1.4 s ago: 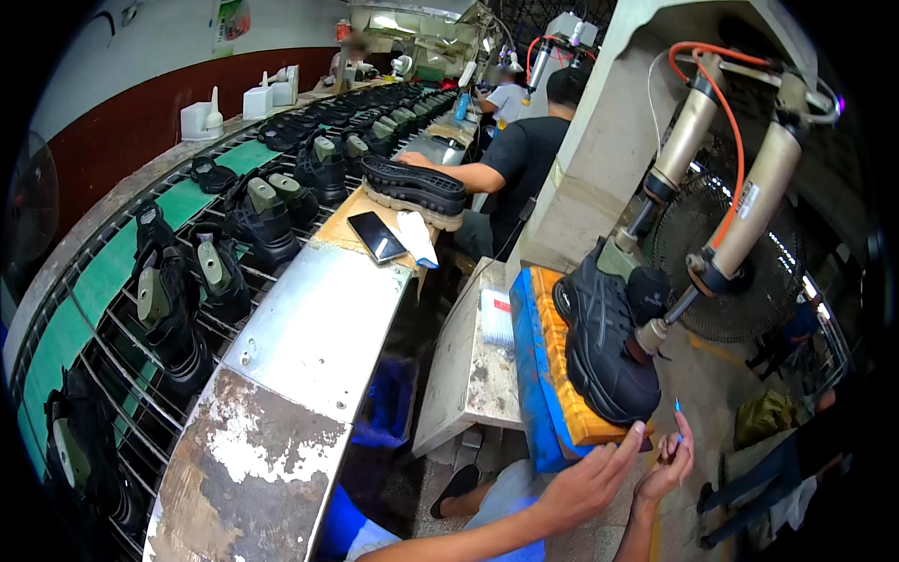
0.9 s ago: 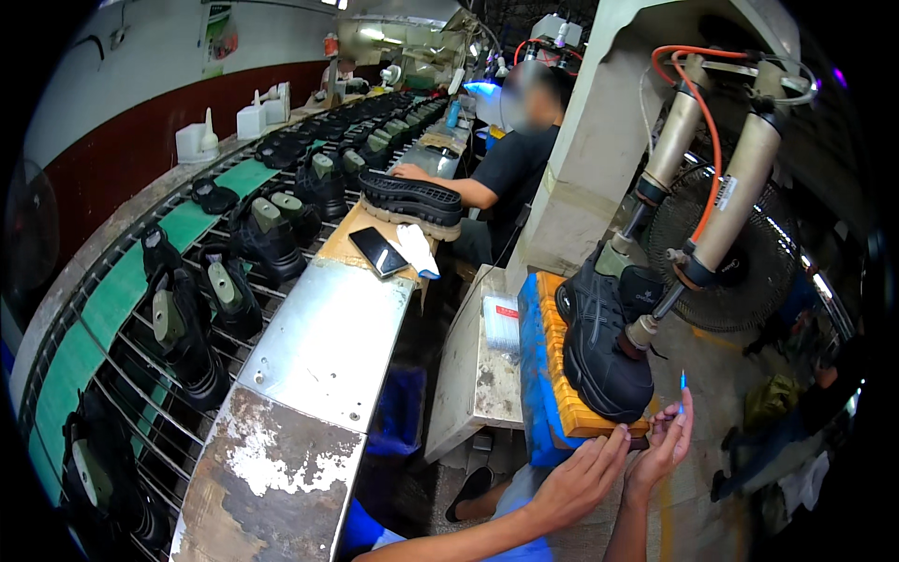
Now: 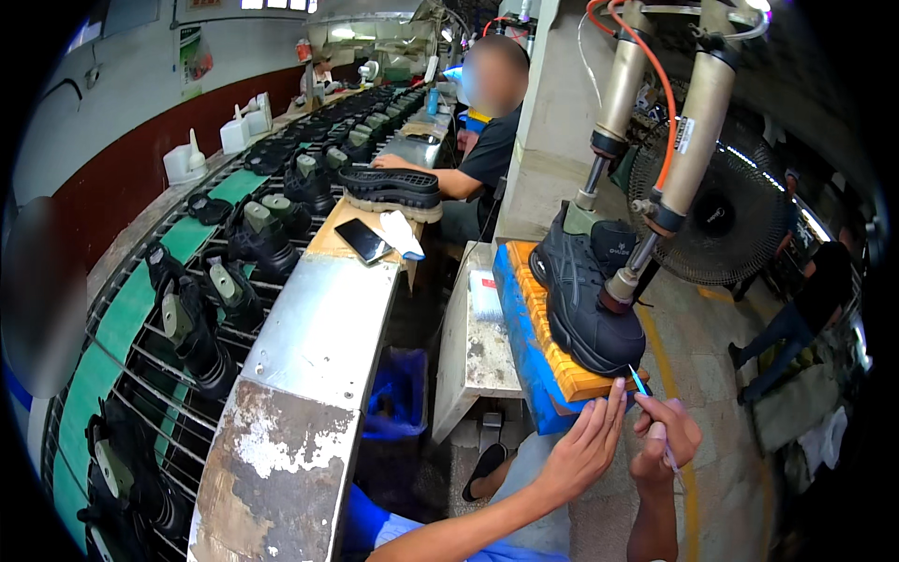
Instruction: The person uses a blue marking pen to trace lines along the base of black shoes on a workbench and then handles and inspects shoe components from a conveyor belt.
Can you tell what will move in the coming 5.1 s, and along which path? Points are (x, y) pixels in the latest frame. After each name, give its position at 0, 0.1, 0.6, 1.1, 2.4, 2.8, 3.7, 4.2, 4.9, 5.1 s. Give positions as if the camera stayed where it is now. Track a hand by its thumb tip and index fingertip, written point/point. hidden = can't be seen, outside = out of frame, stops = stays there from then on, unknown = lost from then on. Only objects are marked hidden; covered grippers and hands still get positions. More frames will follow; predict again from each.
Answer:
blue marking pen: (646, 395) (638, 402) (614, 387) (623, 381) (528, 326) (567, 305) (599, 343) (539, 309) (616, 317) (630, 324)
black shoe on a green last: (587, 295) (587, 295) (591, 305) (591, 306) (545, 280) (551, 268) (574, 285) (535, 259) (567, 280) (558, 279)
orange and blue turntable platform: (555, 341) (555, 341) (561, 349) (559, 351) (539, 330) (544, 324) (553, 334) (528, 312) (542, 332) (530, 328)
left hand: (609, 435)/(615, 398) (612, 441)/(616, 406) (616, 441)/(624, 401) (598, 441)/(613, 404) (452, 313)/(455, 289) (495, 326)/(456, 262) (542, 401)/(547, 385) (415, 310)/(420, 296) (443, 298)/(450, 287) (439, 283)/(444, 277)
right hand: (656, 426)/(641, 401) (647, 428)/(634, 403) (618, 415)/(613, 390) (626, 408)/(625, 387) (542, 341)/(532, 327) (574, 318)/(563, 305) (612, 360)/(599, 345) (535, 318)/(535, 308) (619, 327)/(613, 314) (637, 335)/(631, 323)

